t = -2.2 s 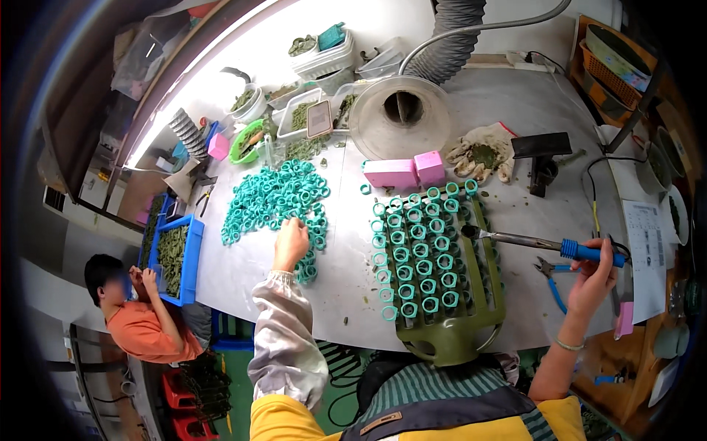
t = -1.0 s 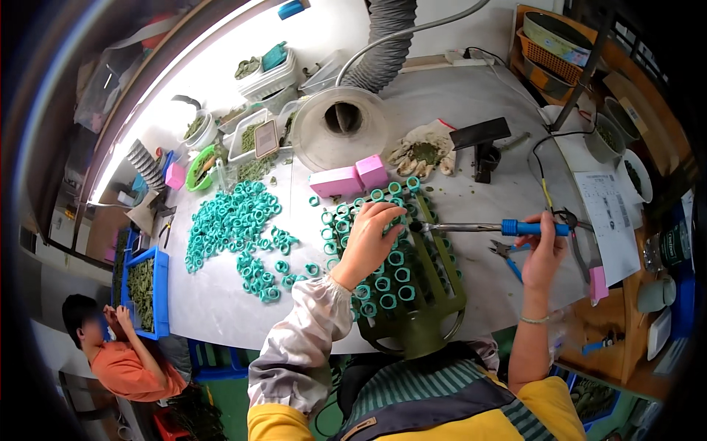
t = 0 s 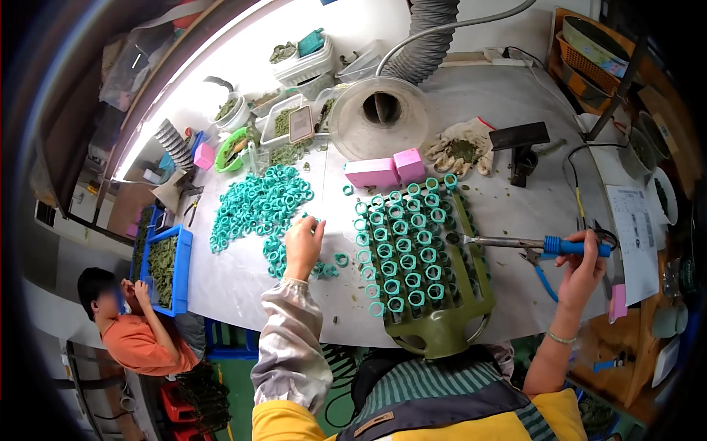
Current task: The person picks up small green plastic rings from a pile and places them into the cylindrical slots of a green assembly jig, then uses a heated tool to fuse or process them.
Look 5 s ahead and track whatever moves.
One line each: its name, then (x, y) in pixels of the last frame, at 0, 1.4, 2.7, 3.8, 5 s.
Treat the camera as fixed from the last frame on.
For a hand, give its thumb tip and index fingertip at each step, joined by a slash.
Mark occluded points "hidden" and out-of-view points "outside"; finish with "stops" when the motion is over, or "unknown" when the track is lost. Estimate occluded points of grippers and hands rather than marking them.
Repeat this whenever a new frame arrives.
soldering iron with blue handle: (530, 244) (539, 257) (543, 268) (540, 273) (550, 277)
small teal plastic ring: (314, 224) (445, 231) stops
small teal plastic ring: (341, 260) (344, 259) (450, 249) stops
left hand: (324, 225)/(314, 230) (340, 267)/(345, 251) (378, 232)/(373, 227) (453, 276)/(461, 260) (325, 248)/(323, 256)
right hand: (591, 235)/(575, 241) (602, 246)/(583, 255) (605, 256)/(588, 263) (598, 259)/(581, 265) (613, 264)/(598, 270)

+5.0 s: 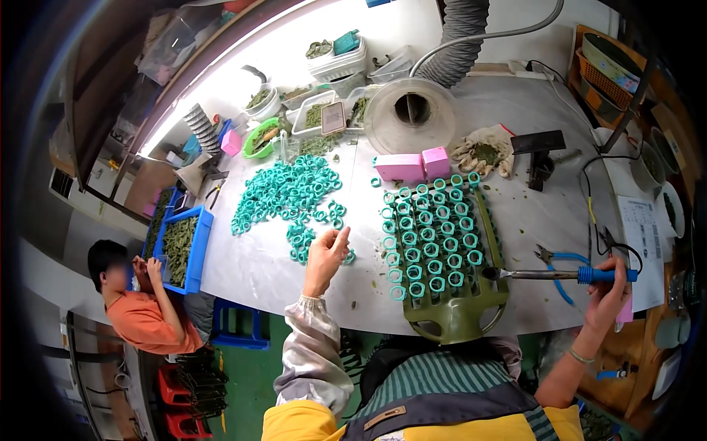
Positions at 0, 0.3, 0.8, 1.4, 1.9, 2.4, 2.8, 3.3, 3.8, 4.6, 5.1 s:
soldering iron with blue handle: (562, 275) (566, 277) (562, 282) (572, 280) (573, 263) (559, 226) (541, 208) (560, 227) (562, 231) (550, 225) (565, 236)
small teal plastic ring: (338, 235) (369, 245) (474, 276) stops
small teal plastic ring: hidden hidden hidden hidden (346, 243) (455, 196) (478, 192) stops
small teal plastic ring: hidden hidden hidden hidden hidden hidden hidden hidden (320, 223) (480, 203) (481, 203)
left hand: (349, 236)/(346, 244) (374, 251)/(380, 237) (469, 285)/(480, 269) (445, 269)/(450, 253) (344, 247)/(351, 235) (451, 207)/(458, 192) (472, 201)/(480, 188) (365, 181)/(364, 176) (322, 229)/(322, 225) (474, 214)/(481, 198) (469, 204)/(474, 188)
right hand: (621, 263)/(607, 269) (626, 266)/(611, 272) (619, 269)/(603, 276) (630, 268)/(615, 275) (632, 257)/(617, 262) (610, 225)/(594, 229) (588, 208)/(573, 212) (614, 227)/(600, 230) (619, 231)/(604, 234) (600, 222)/(584, 228) (618, 232)/(602, 236)

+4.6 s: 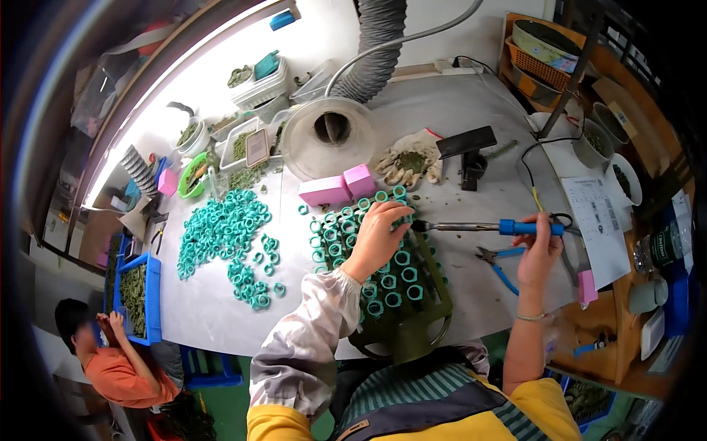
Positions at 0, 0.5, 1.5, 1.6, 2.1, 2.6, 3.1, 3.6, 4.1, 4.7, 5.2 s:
soldering iron with blue handle: (488, 227) (506, 234) (505, 243) (503, 243) (505, 242) (511, 247) (513, 252) (503, 252) (517, 261) (522, 264) (511, 263)
small teal plastic ring: hidden hidden (382, 237) (399, 236) (419, 236) stops
small teal plastic ring: hidden hidden hidden hidden hidden (259, 254) (389, 250) (420, 251) stops
small teal plastic ring: (279, 290) (279, 290) (279, 290) (279, 290) (279, 290) (279, 290) (279, 290) (279, 290) (279, 290) (299, 273) (433, 269)
left hand: (405, 228)/(410, 211) (399, 219)/(402, 202) (382, 246)/(385, 228) (400, 246)/(405, 228) (414, 245)/(422, 229) (261, 263)/(261, 250) (395, 258)/(398, 242) (420, 259)/(427, 242) (281, 276)/(266, 272) (304, 282)/(303, 265) (429, 276)/(438, 259)
right hand: (543, 215)/(526, 223) (565, 222)/(548, 228) (565, 229)/(548, 238) (561, 229)/(545, 237) (562, 228)/(546, 236) (574, 232)/(557, 240) (574, 237)/(555, 245) (560, 237)/(543, 246) (578, 243)/(562, 252) (585, 249)/(569, 256) (568, 248)/(551, 255)

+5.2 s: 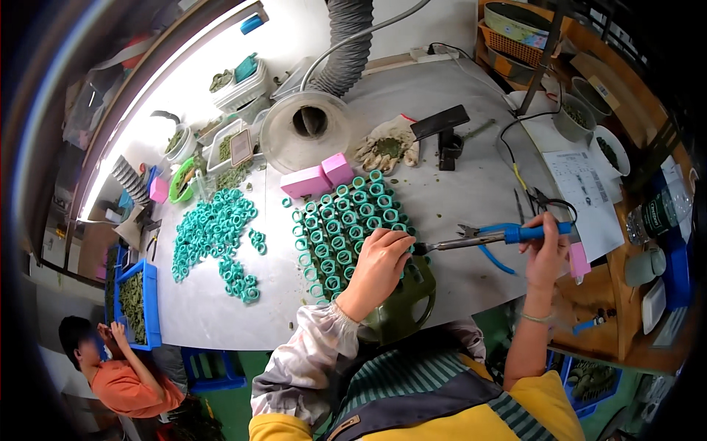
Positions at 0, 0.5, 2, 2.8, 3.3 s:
soldering iron with blue handle: (492, 237) (510, 241) (510, 252) (511, 172) (462, 120)
small teal plastic ring: hidden hidden (400, 265) (412, 261) (419, 261)
left hand: (408, 256)/(416, 238) (384, 239)/(385, 223) (400, 275)/(407, 257) (411, 289)/(411, 265) (355, 338)/(360, 322)
right hand: (550, 217)/(533, 226) (571, 217)/(556, 227) (572, 226)/(556, 237) (568, 166)/(551, 171) (500, 100)/(494, 107)

